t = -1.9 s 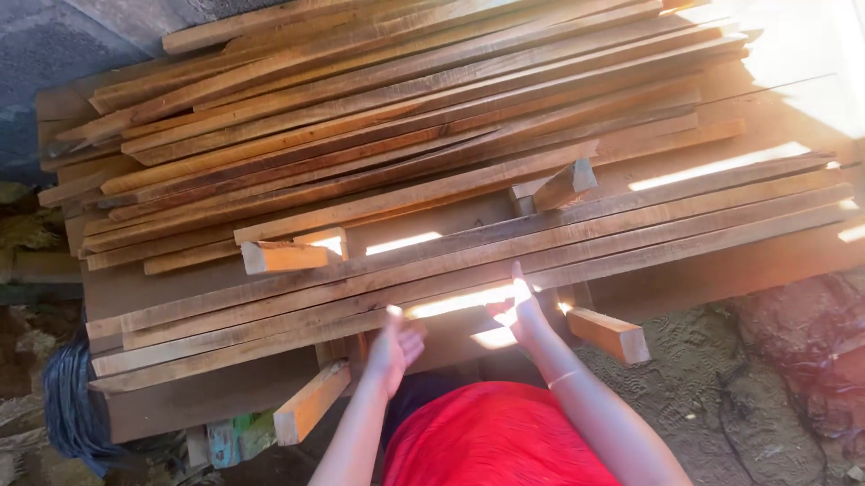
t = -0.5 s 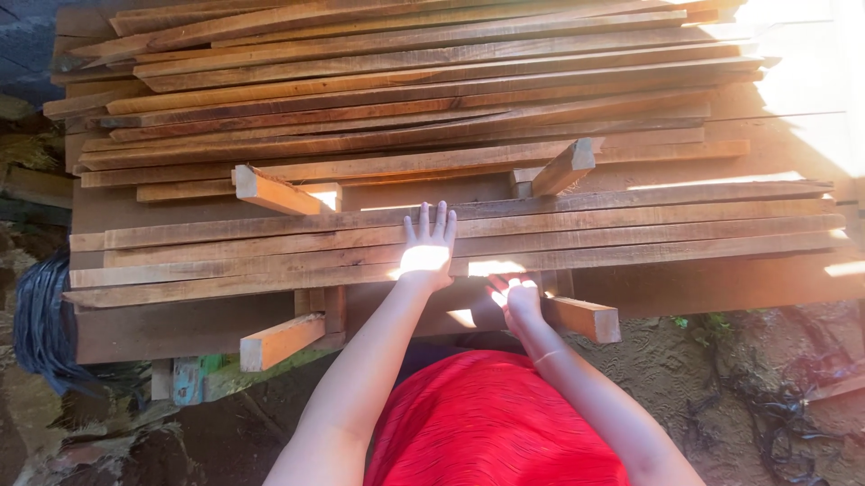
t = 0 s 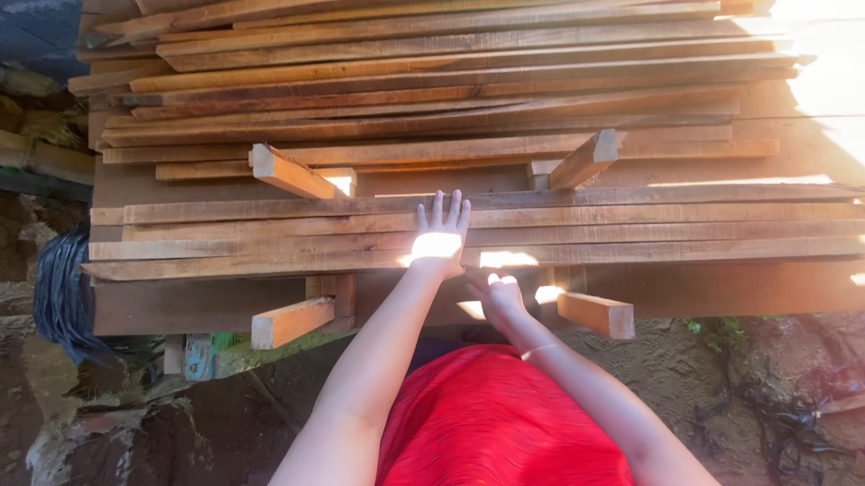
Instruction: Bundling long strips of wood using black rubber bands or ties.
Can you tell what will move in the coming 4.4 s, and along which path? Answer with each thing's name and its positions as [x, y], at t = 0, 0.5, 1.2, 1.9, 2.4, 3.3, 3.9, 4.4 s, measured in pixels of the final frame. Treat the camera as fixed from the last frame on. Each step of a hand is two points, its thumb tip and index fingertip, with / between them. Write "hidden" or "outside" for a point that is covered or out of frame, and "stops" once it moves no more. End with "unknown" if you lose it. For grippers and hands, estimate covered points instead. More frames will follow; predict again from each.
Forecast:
bundle of long wooden strips: [459, 234] [461, 232] [463, 236] [464, 231] [449, 220] [442, 242] [413, 234] [404, 241]
left hand: [459, 269]/[465, 200] [459, 269]/[465, 201] [463, 273]/[467, 202] [463, 264]/[462, 201] [456, 266]/[447, 258] [379, 246]/[398, 246] [408, 291]/[415, 285] [246, 272]/[271, 266]
right hand: [489, 277]/[484, 271] [490, 283]/[488, 269] [499, 282]/[497, 270] [502, 238]/[490, 251] [474, 266]/[473, 282] [403, 220]/[431, 216] [380, 217]/[373, 196] [233, 225]/[276, 215]

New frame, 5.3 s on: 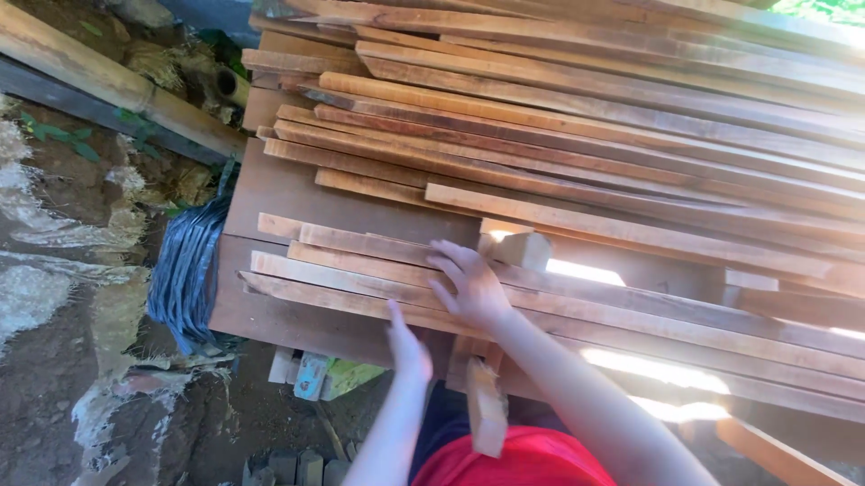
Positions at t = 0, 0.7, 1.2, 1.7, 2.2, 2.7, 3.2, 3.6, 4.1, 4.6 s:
bundle of long wooden strips: [601, 331] [622, 325] [642, 327] [616, 315] [613, 318] [604, 320] [614, 331] [601, 345] [561, 330] [564, 324]
left hand: [388, 304]/[397, 304] [638, 335]/[608, 282] [636, 330]/[623, 283] [626, 370]/[627, 289] [612, 364]/[635, 298] [626, 388]/[626, 367] [464, 397]/[471, 396] [423, 382]/[425, 373] [375, 301]/[397, 294] [380, 300]/[390, 312]
right hand: [432, 283]/[433, 260] [635, 331]/[689, 300] [647, 321]/[696, 289] [671, 359]/[656, 352] [682, 339]/[658, 329] [648, 363]/[617, 371] [573, 337]/[572, 332] [464, 336]/[466, 296] [380, 257]/[414, 245] [371, 265]/[403, 248]

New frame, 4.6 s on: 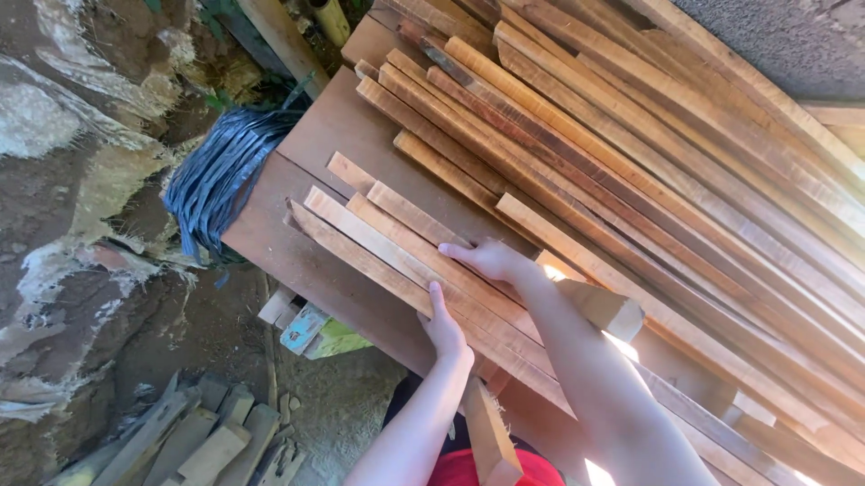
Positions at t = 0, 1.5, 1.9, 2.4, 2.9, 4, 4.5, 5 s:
black rubber tie: hidden hidden hidden hidden hidden [295, 215] [278, 218] [408, 208]
left hand: [432, 287]/[424, 298] [225, 237]/[228, 235] [184, 211]/[180, 194] [220, 216]/[202, 195] [219, 213]/[206, 196] [235, 220]/[201, 190] [254, 231]/[203, 189] [253, 228]/[200, 195]
right hand: [443, 251]/[467, 245] [233, 241]/[241, 233] [239, 205]/[271, 206] [273, 203]/[278, 207] [276, 193]/[276, 199] [296, 227]/[298, 228] [279, 230]/[282, 227] [405, 225]/[409, 212]

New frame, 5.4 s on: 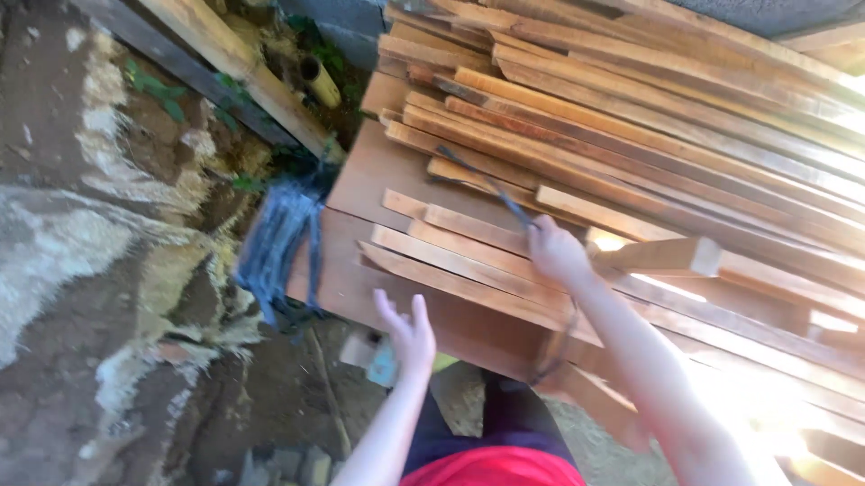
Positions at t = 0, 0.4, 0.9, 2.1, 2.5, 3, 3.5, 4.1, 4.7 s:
bundle of long wooden strips: [683, 337] [701, 323] [676, 329] [682, 320] [693, 316] [696, 330] stops
black rubber tie: [537, 232] [543, 249] [525, 226] [472, 313] [483, 326] [495, 319] [524, 256] [526, 249] [546, 223]
left hand: [418, 296]/[376, 287] [481, 268]/[470, 275] [446, 299]/[466, 277] [442, 333]/[447, 323] [475, 368]/[487, 369] [476, 321]/[482, 336] [517, 269]/[519, 257] [530, 280]/[537, 269] [538, 311]/[545, 309]
right hand: [530, 225]/[536, 221] [497, 229]/[506, 226] [510, 226]/[503, 215] [570, 250]/[564, 240] [566, 247]/[563, 235] [567, 200]/[553, 197] [539, 236]/[518, 227] [535, 253]/[528, 242] [548, 233]/[546, 224]

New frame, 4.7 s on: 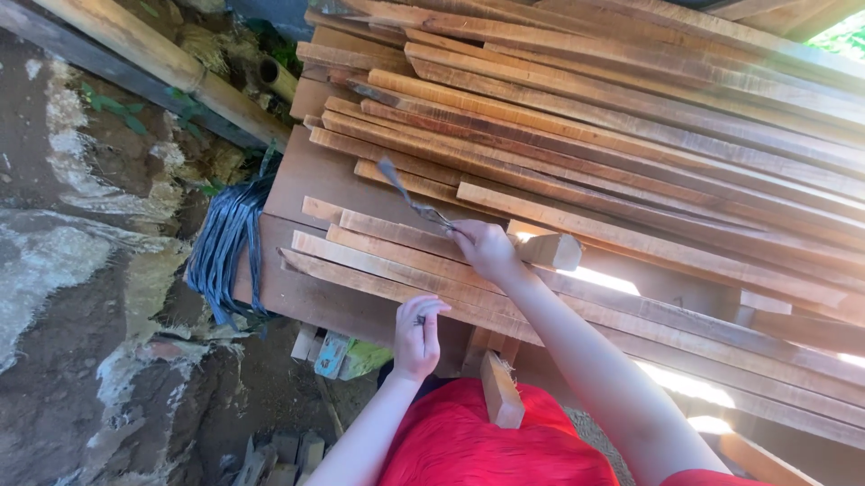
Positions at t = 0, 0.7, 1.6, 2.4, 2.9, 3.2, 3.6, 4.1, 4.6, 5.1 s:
black rubber tie: [446, 225] [453, 223] [454, 237] [436, 285] [443, 259] [442, 252] [448, 248] [446, 243] [438, 271] [442, 267]
left hand: [433, 314]/[445, 311] [439, 316]/[449, 320] [434, 313]/[433, 323] [460, 238]/[455, 232] [454, 255]/[450, 251] [445, 261]/[441, 262] [448, 261]/[450, 264] [461, 251]/[459, 249] [459, 222]/[452, 227] [452, 242]/[447, 246]
right hand: [452, 235]/[452, 226] [461, 237]/[455, 235] [462, 246]/[457, 244] [448, 264]/[442, 254] [454, 240]/[450, 240] [457, 238]/[454, 239] [472, 217]/[466, 217] [451, 242]/[447, 240] [451, 247]/[448, 245] [453, 231]/[454, 233]

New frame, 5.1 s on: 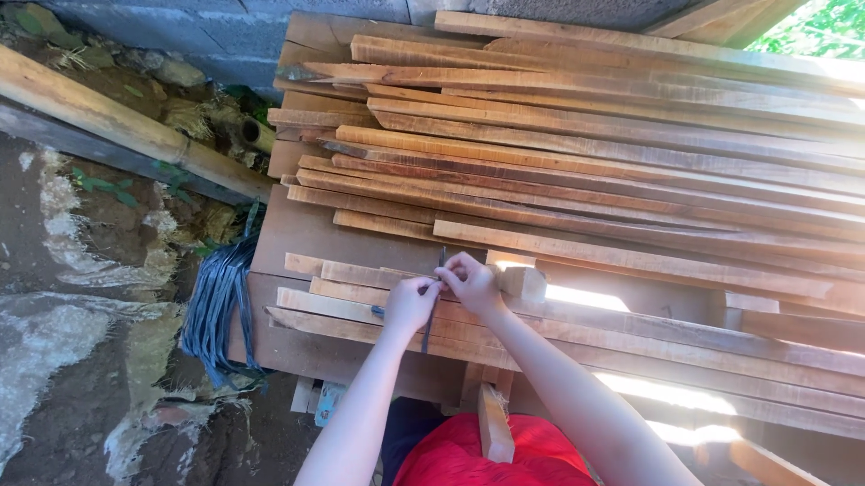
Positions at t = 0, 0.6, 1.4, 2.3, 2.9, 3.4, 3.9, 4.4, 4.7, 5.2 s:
black rubber tie: [432, 308] [429, 309] [433, 308] [441, 286] [448, 290] [453, 276] [443, 306] [434, 337] [449, 284] [435, 325]
left hand: [439, 283]/[436, 286] [442, 296]/[437, 291] [444, 288]/[436, 291] [434, 272]/[444, 290] [452, 286]/[452, 301] [440, 279]/[443, 285] [450, 271]/[450, 279] [435, 284]/[432, 287] [443, 289]/[438, 298] [441, 275]/[445, 287]
right hand: [440, 272]/[441, 273] [453, 292]/[448, 290] [444, 278]/[438, 275] [446, 254]/[443, 268] [444, 267]/[444, 273] [449, 248]/[446, 256] [446, 248]/[442, 253] [446, 262]/[447, 268] [445, 268]/[444, 269] [450, 248]/[445, 255]

